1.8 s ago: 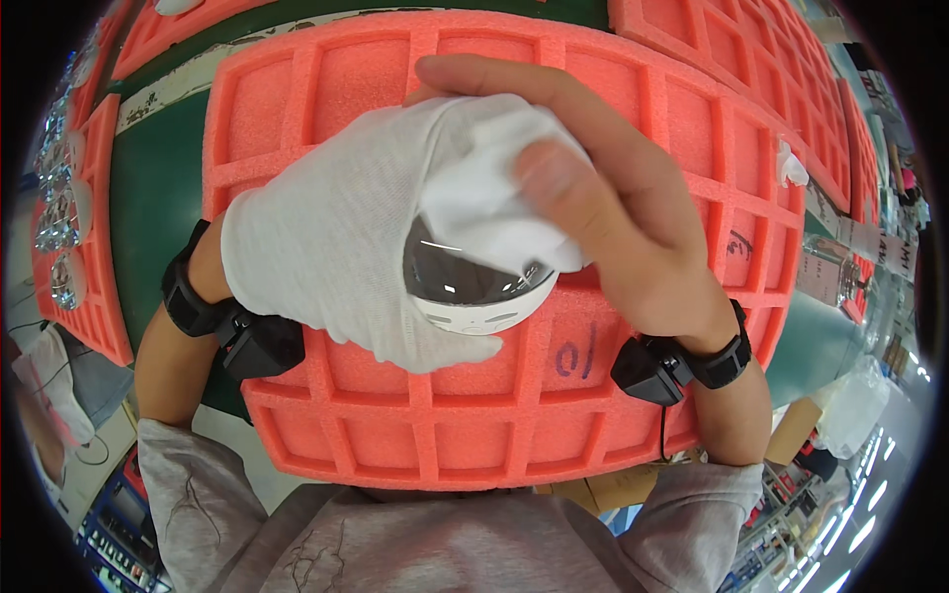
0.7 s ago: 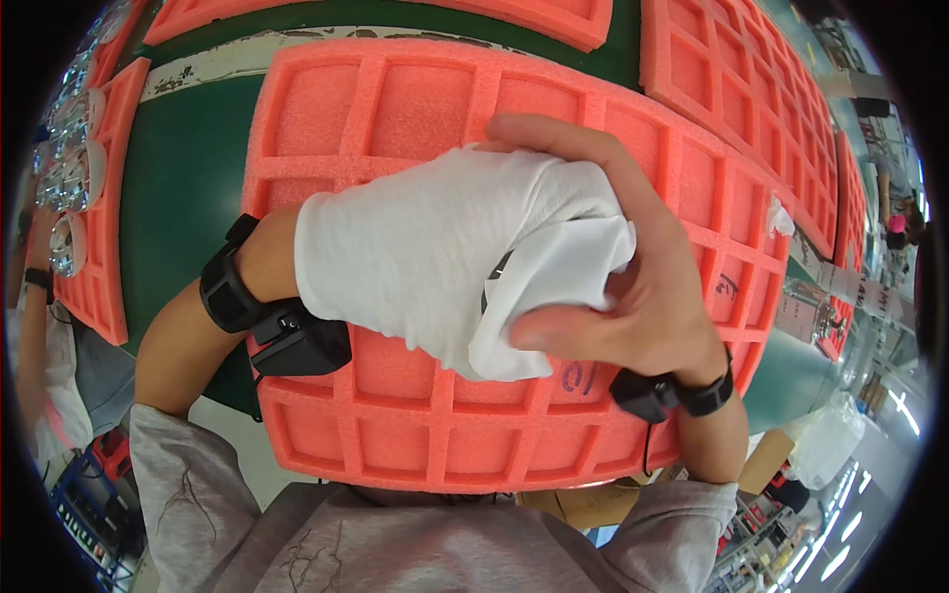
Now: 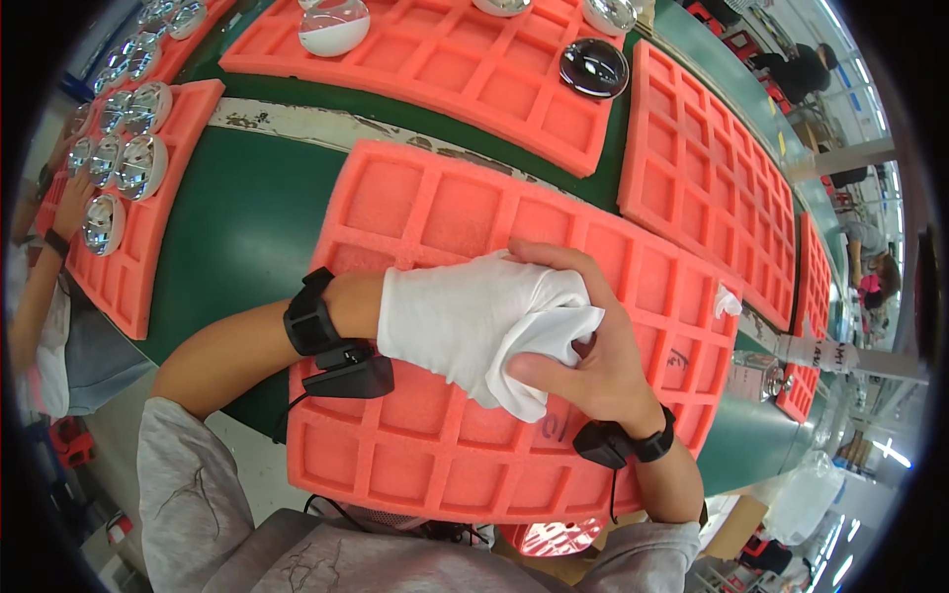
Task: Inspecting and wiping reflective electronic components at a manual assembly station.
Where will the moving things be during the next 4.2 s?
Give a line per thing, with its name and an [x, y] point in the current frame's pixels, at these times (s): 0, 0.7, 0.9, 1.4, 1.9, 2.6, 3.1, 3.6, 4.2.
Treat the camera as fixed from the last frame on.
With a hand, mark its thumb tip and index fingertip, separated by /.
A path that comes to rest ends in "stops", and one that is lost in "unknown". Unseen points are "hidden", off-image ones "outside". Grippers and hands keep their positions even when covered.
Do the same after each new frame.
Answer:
white wiping cloth: [543, 347] [531, 341] [555, 338] [551, 332] [562, 326] [560, 304] [631, 380] [602, 385] [576, 269]
left hand: [526, 394]/[566, 338] [529, 392]/[552, 350] [543, 392]/[558, 351] [540, 382]/[561, 340] [536, 382]/[573, 341] [546, 355]/[577, 306] [564, 319]/[582, 307] [570, 313]/[595, 279] [531, 344]/[547, 310]
right hand: [514, 377]/[523, 249] [509, 368]/[511, 263] [542, 369]/[537, 263] [535, 351]/[536, 252] [539, 331]/[537, 248] [587, 304]/[587, 264] [642, 387]/[642, 365] [605, 370]/[598, 351] [570, 281]/[571, 242]

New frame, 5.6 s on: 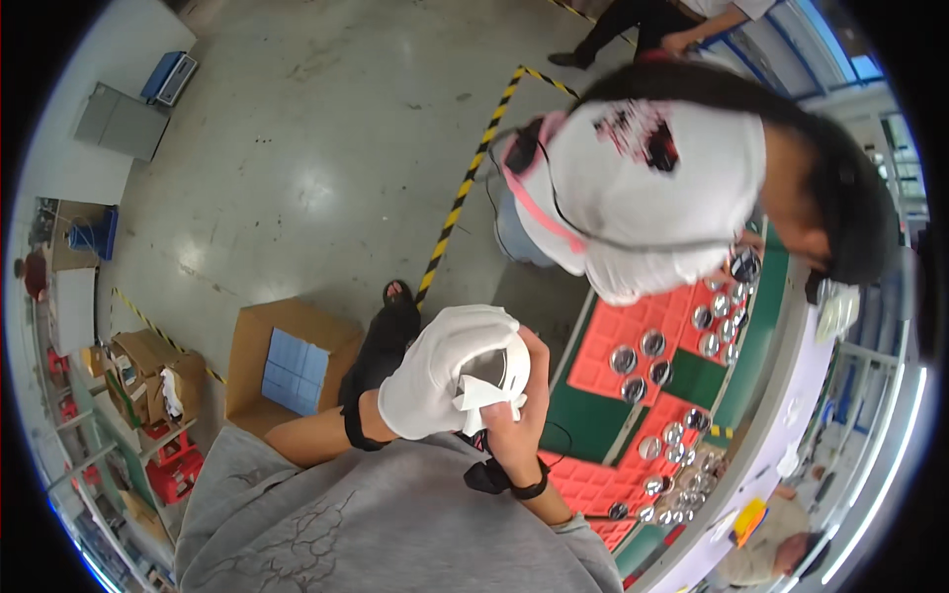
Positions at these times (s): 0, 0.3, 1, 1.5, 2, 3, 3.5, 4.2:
white and chrome dome component: [494, 365] [417, 235] outside outside outside [781, 42] [823, 99] [863, 196]
white wiping cloth: [486, 397] [400, 249] outside outside [685, 14] [779, 43] [820, 102] [860, 195]
left hand: [508, 407]/[516, 336] [431, 277]/[422, 192] outside outside outside [778, 44]/[788, 48] [822, 103]/[827, 105] [861, 195]/[866, 199]
right hand: [482, 397]/[499, 335] [402, 226]/[439, 196] outside outside [689, 12]/[676, 13] [782, 42]/[785, 59] [821, 99]/[821, 110] [862, 194]/[859, 202]

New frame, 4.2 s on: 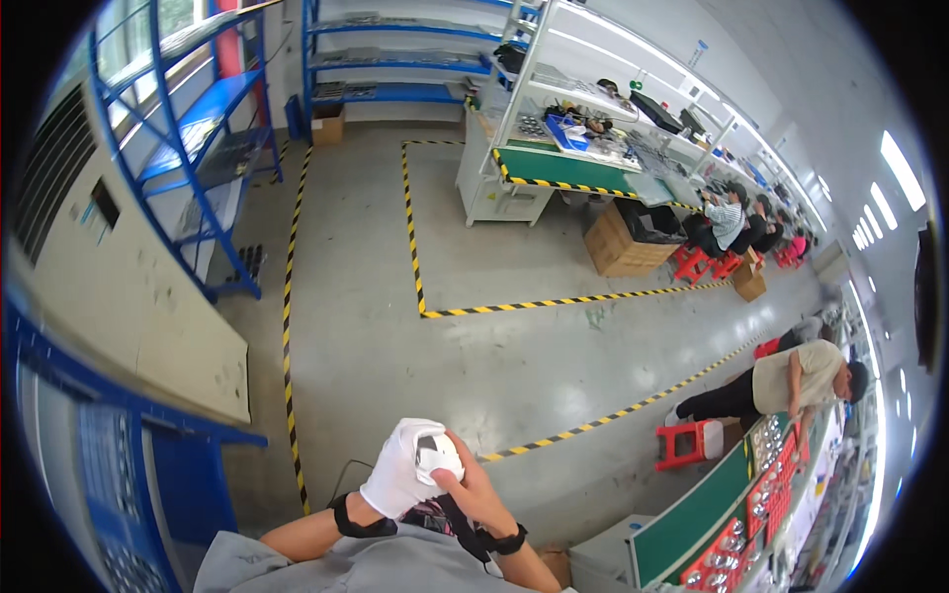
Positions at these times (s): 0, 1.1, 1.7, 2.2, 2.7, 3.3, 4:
white and chrome dome component: [429, 448] [410, 74] [417, 47] [443, 38] [492, 46] [544, 58] [572, 68]
white wiping cloth: [437, 461] [412, 75] [419, 43] [446, 37] [499, 45] [546, 61] [574, 69]
left hand: [447, 471]/[434, 430] [416, 79]/[412, 69] [423, 48]/[419, 46] [446, 41]/[450, 37] [498, 43]/[504, 41] [542, 58]/[550, 59] [571, 69]/[577, 70]
right hand: [433, 463]/[438, 430] [411, 72]/[415, 75] [420, 41]/[422, 45] [446, 35]/[452, 40] [500, 43]/[504, 48] [545, 61]/[547, 67] [595, 97]/[594, 102]

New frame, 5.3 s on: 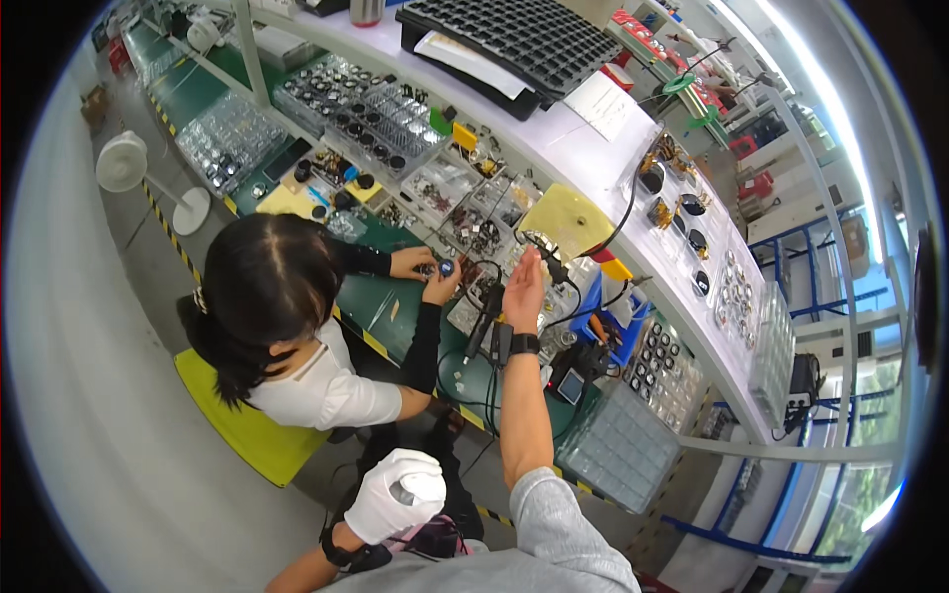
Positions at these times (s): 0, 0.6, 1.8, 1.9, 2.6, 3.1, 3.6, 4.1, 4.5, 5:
white and chrome dome component: [406, 488] [411, 477] [456, 485] [473, 488] [690, 543] [730, 503] [775, 461] [797, 376] [823, 267] [802, 255]
white wiping cloth: [424, 485] [431, 478] [476, 488] [491, 492] [686, 554] [726, 511] [774, 467] [796, 382] [823, 268] [802, 256]
yellow cloth: [565, 222] [563, 225] [527, 388] [545, 406] [645, 537] [664, 542] [720, 472] [753, 415] [776, 346] [785, 275]
left hand: [438, 497]/[434, 471] [447, 488]/[440, 463] [489, 504]/[493, 478] [498, 506]/[504, 480] [692, 553]/[691, 545] [727, 517]/[727, 510] [777, 467]/[776, 462] [799, 379]/[796, 375] [826, 266]/[824, 260] [804, 251]/[800, 249]
right hand: [540, 259]/[535, 248] [560, 241]/[558, 234] [526, 392]/[523, 387] [533, 409]/[529, 404] [630, 539]/[627, 537] [647, 548]/[643, 545] [694, 504]/[687, 504] [741, 420]/[738, 423] [767, 353]/[765, 353] [772, 293]/[770, 293]

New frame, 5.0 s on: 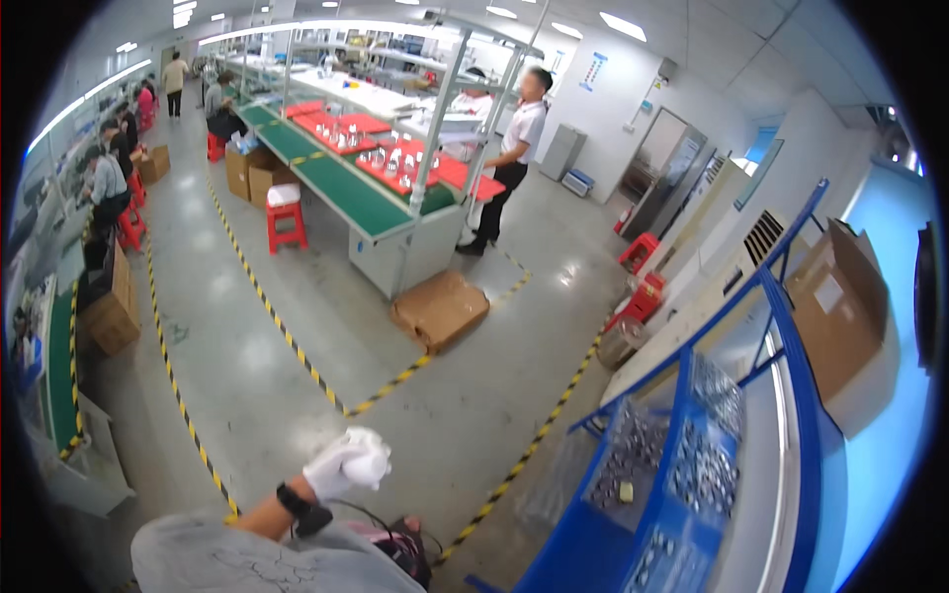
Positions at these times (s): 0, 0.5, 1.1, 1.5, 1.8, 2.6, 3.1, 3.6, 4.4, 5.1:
white and chrome dome component: [360, 461] [466, 302] [560, 208] [553, 172] [540, 157] [524, 120] [502, 107] [492, 101] stops
white wiping cloth: [371, 467] [476, 310] [566, 212] [559, 177] [546, 160] [527, 122] [505, 107] [493, 102] stops
yellow cloth: [481, 510] [577, 360] [589, 274] [591, 240] [579, 217] [540, 166] [513, 152] [492, 151] stops
left hand: [364, 446]/[378, 437] [481, 307]/[475, 301] [571, 210]/[567, 210] [559, 172]/[553, 174] [545, 156]/[541, 158] [528, 120]/[523, 122] [507, 106]/[503, 107] [495, 102]/[490, 102] stops
right hand: [515, 534]/[525, 531] [589, 365]/[586, 367] [581, 361]/[583, 367] [597, 239]/[595, 242] [585, 216]/[584, 219] [544, 164]/[543, 166] [518, 149]/[518, 151] [494, 148]/[495, 151] stops

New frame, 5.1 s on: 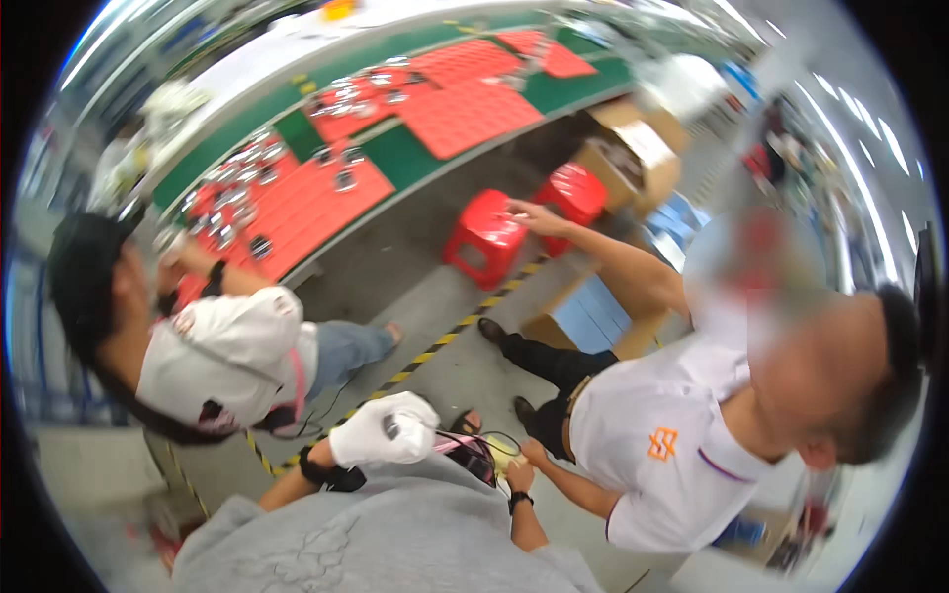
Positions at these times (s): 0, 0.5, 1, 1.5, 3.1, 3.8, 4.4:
white and chrome dome component: [397, 430] [351, 378] [274, 232] hidden [348, 248] [362, 394] [374, 412]
white wiping cloth: [415, 436] [371, 387] [296, 237] hidden [348, 238] [378, 395] [397, 410]
yellow cloth: [504, 458] [514, 441] [527, 443] [539, 445] [502, 380] [505, 355] [499, 372]
left hand: [417, 450]/[430, 424] [370, 373]/[373, 344] [299, 215]/[289, 216] [285, 192]/[280, 194] [328, 231]/[339, 231] [366, 384]/[377, 376] [398, 409]/[402, 387]
right hand: [508, 459]/[511, 465] [508, 445]/[514, 454] [536, 447]/[536, 445] [535, 445]/[535, 448] [513, 379]/[523, 383] [516, 347]/[518, 351] [510, 369]/[517, 372]

